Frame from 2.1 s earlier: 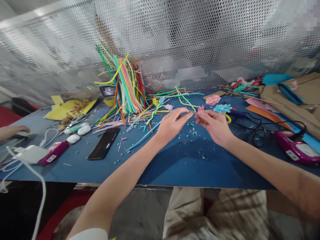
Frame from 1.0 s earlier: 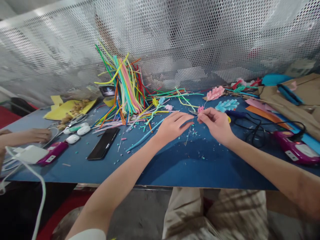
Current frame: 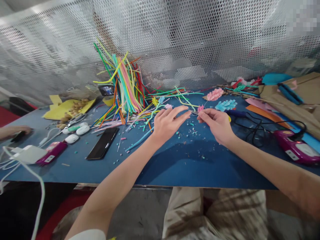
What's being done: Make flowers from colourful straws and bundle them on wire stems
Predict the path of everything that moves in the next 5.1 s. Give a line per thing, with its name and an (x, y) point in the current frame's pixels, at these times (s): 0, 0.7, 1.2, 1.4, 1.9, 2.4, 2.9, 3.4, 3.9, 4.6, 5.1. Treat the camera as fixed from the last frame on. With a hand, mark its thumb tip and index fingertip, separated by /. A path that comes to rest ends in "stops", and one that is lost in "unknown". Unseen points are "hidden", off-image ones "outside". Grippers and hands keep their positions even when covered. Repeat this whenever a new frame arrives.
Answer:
pink and blue flower bunch on wire stems: (218, 101) (224, 93) (222, 95) (221, 96) (219, 96) (223, 91) (223, 89) (202, 85) (176, 115) (167, 110) (166, 109)
left hand: (186, 119)/(192, 113) (190, 120)/(194, 120) (190, 124)/(193, 117) (189, 123)/(195, 114) (189, 123)/(191, 120) (194, 125)/(194, 120) (190, 111)/(194, 123) (186, 117)/(187, 114) (194, 122)/(199, 116) (184, 113)/(184, 116) (185, 113)/(185, 116)
right hand: (200, 114)/(199, 116) (202, 112)/(202, 115) (200, 113)/(200, 113) (198, 116)/(199, 115) (197, 117)/(197, 115) (198, 117)/(199, 113) (197, 119)/(198, 117) (212, 105)/(205, 103) (197, 124)/(199, 128) (191, 128)/(188, 128) (192, 130)/(190, 130)

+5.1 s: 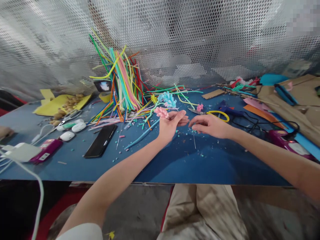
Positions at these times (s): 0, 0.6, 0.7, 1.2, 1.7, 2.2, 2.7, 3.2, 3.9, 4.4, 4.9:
pink and blue flower bunch on wire stems: (166, 107) (172, 109) (175, 106) (167, 110) (164, 116) (175, 123) (178, 111) (173, 108) (170, 117) (169, 116) (165, 114)
left hand: (185, 112)/(185, 115) (190, 116)/(193, 124) (199, 131)/(197, 134) (186, 122)/(192, 119) (183, 120)/(186, 118) (180, 112)/(180, 109) (188, 120)/(191, 116) (187, 120)/(193, 116) (190, 120)/(195, 118) (192, 120)/(195, 121) (188, 121)/(192, 119)
right hand: (192, 129)/(190, 129) (197, 121)/(199, 126) (200, 119)/(201, 125) (196, 127)/(198, 130) (197, 125)/(196, 122) (207, 122)/(203, 119) (205, 113)/(196, 113) (200, 117)/(196, 115) (198, 118)/(197, 117) (198, 119)/(197, 118) (200, 119)/(195, 114)

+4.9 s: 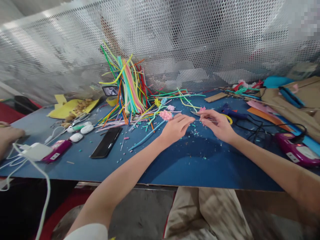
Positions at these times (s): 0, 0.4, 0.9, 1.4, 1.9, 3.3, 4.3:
pink and blue flower bunch on wire stems: (167, 116) (169, 115) (171, 112) (171, 112) (184, 96) (179, 123) (179, 123)
left hand: (190, 123)/(194, 122) (189, 128)/(196, 125) (187, 127)/(202, 123) (186, 124)/(206, 118) (188, 128)/(204, 127) (200, 164)/(215, 170) (200, 165)/(217, 174)
right hand: (202, 121)/(197, 116) (203, 121)/(197, 130) (200, 129)/(201, 132) (203, 124)/(206, 125) (209, 122)/(211, 127) (200, 144)/(191, 141) (201, 140)/(200, 142)

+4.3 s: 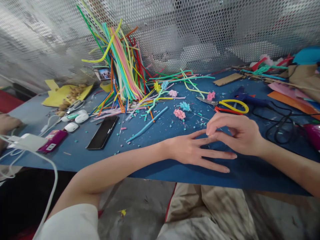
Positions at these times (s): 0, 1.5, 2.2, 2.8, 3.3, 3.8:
pink and blue flower bunch on wire stems: (182, 111) (183, 112) (184, 93) (181, 94) (190, 81) (214, 75)
left hand: (206, 161)/(227, 173) (210, 150)/(208, 149) (186, 104)/(191, 104) (180, 100)/(187, 107) (197, 112)/(198, 105) (208, 113)/(205, 118)
right hand: (211, 134)/(209, 137) (206, 121)/(208, 123) (212, 111)/(214, 113) (213, 112)/(212, 113) (213, 109)/(214, 111) (214, 106)/(212, 99)

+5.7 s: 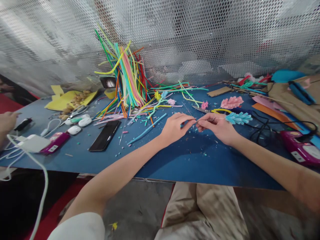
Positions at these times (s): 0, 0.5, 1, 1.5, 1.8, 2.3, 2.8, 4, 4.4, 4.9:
pink and blue flower bunch on wire stems: (234, 111) (216, 104) (232, 119) (233, 115) (232, 115) (230, 110) (231, 112) (232, 108) (229, 110) (229, 111)
left hand: (195, 122)/(195, 122) (187, 117)/(188, 118) (194, 125)/(195, 124) (194, 122)/(191, 125) (194, 120)/(189, 127) (193, 117)/(191, 128) (188, 122)/(197, 117) (193, 122)/(195, 123) (194, 128)/(195, 121) (193, 127)/(193, 125)
right hand: (199, 122)/(199, 124) (197, 133)/(197, 136) (204, 124)/(193, 118) (199, 124)/(197, 126) (198, 124)/(197, 125) (202, 123)/(200, 128) (203, 121)/(204, 123) (204, 121)/(202, 126) (202, 122)/(202, 125) (202, 123)/(202, 128)

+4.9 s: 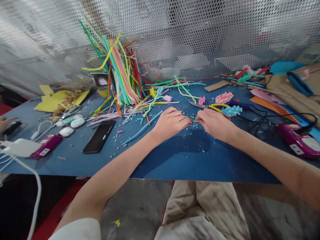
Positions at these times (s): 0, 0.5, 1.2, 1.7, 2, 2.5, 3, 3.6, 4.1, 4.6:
pink and blue flower bunch on wire stems: (227, 105) (227, 105) (229, 103) (229, 106) (232, 105) (236, 102) (240, 103) (237, 98) (235, 99) (241, 103)
left hand: (190, 124)/(190, 122) (194, 123)/(191, 123) (186, 117)/(190, 114) (186, 118)/(191, 118) (185, 118)/(191, 117) (192, 122)/(190, 118) (192, 118)/(186, 120) (190, 115)/(183, 113) (184, 118)/(191, 113) (186, 118)/(190, 115)
right hand: (200, 120)/(199, 124) (201, 120)/(198, 126) (200, 111)/(193, 108) (196, 116)/(196, 118) (204, 108)/(199, 113) (205, 108)/(201, 110) (206, 111)/(201, 113) (207, 106)/(203, 109) stops

